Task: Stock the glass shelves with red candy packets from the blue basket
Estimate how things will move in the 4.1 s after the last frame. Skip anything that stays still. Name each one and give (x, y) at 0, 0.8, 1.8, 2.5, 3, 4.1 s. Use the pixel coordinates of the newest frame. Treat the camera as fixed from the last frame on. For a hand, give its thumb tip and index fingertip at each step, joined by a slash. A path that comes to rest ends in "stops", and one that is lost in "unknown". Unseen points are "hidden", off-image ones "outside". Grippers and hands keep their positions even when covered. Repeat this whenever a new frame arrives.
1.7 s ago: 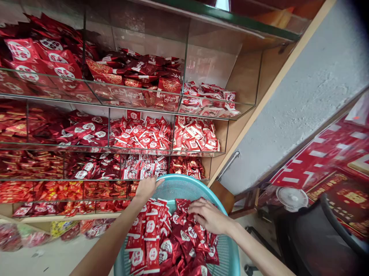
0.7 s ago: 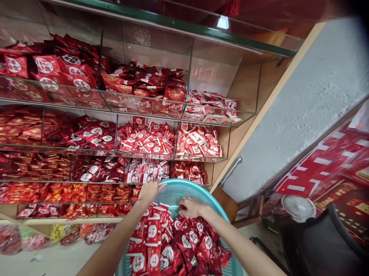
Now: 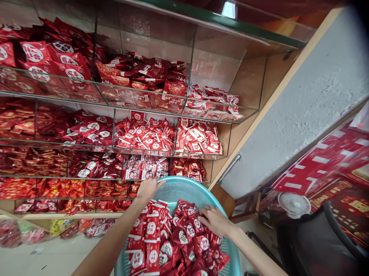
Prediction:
right hand: (200, 217)/(202, 219) (185, 212)/(186, 214) (179, 224)/(179, 218) (179, 173)/(183, 171) unknown

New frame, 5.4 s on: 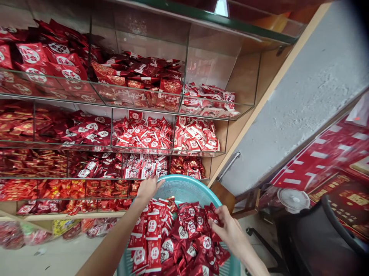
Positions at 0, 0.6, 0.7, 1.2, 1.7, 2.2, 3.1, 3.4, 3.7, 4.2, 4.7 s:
red candy packet with white logo: (216, 220) (229, 233) (225, 233) (221, 230) (221, 231) (221, 238) hidden hidden hidden hidden hidden
right hand: (212, 218)/(216, 216) (225, 234)/(232, 223) (222, 236)/(227, 226) (182, 201)/(186, 192) (173, 200)/(180, 193) (198, 210)/(201, 202) (179, 206)/(180, 198) (180, 211)/(180, 201) (178, 199)/(182, 191) (212, 240)/(215, 230) (200, 178)/(199, 177)

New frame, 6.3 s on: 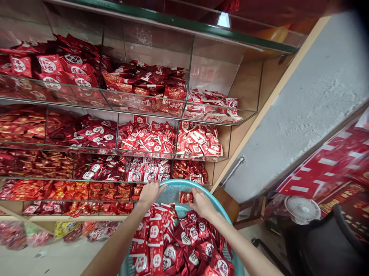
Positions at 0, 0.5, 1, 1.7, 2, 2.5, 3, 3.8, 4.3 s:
blue plastic basket: (181, 241) (179, 238) (181, 236) (181, 234) (182, 235) (180, 233) (180, 234) (182, 233) (183, 236)
small red and gold candy packet: (186, 197) (181, 207) (180, 205) stops
small red and gold candy packet: hidden hidden hidden (195, 173) (200, 178) (178, 203) hidden hidden hidden
right hand: (192, 203)/(190, 194) (188, 206)/(177, 205) (188, 182)/(183, 178) (196, 168)/(193, 168) (199, 173)/(196, 174) (179, 199)/(177, 201) (188, 182)/(185, 183) (206, 174)/(205, 173) (209, 171)/(207, 166)

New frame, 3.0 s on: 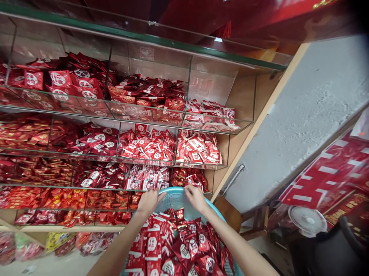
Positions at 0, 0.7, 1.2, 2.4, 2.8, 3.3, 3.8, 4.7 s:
right hand: (188, 190)/(184, 191) (206, 181)/(205, 181) (208, 178)/(207, 174) (185, 199)/(178, 197) (204, 185)/(204, 185) (200, 182)/(201, 179) (204, 176)/(202, 176) (179, 205)/(178, 207)

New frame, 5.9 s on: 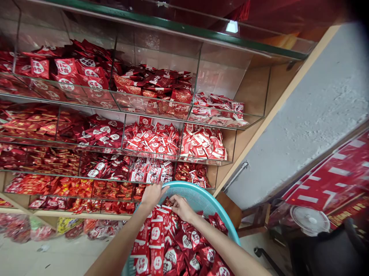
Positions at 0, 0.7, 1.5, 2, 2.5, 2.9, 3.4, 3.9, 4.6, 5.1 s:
small red and gold candy packet: (170, 202) (192, 174) (201, 179) hidden hidden hidden hidden hidden hidden hidden
small red and gold candy packet: hidden hidden hidden (202, 171) (183, 196) (179, 201) stops
right hand: (174, 208)/(170, 203) (193, 179)/(189, 178) (200, 176)/(201, 178) (204, 168)/(203, 166) (183, 196)/(183, 197) (182, 187)/(179, 185) (203, 183)/(205, 185) unknown

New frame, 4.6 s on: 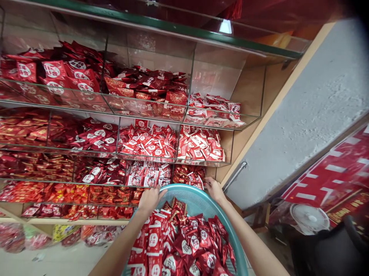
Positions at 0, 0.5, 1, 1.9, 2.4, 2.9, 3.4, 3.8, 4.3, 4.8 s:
small red and gold candy packet: hidden hidden hidden hidden hidden (205, 183) (211, 180) (192, 200) (192, 208) hidden
right hand: (206, 183)/(203, 179) (198, 185)/(200, 182) (206, 176)/(206, 177) (204, 178)/(204, 177) (206, 186)/(206, 187) (207, 184)/(205, 185) (216, 180)/(216, 182) (199, 195)/(197, 200) (193, 200)/(192, 198) (176, 177)/(181, 178)

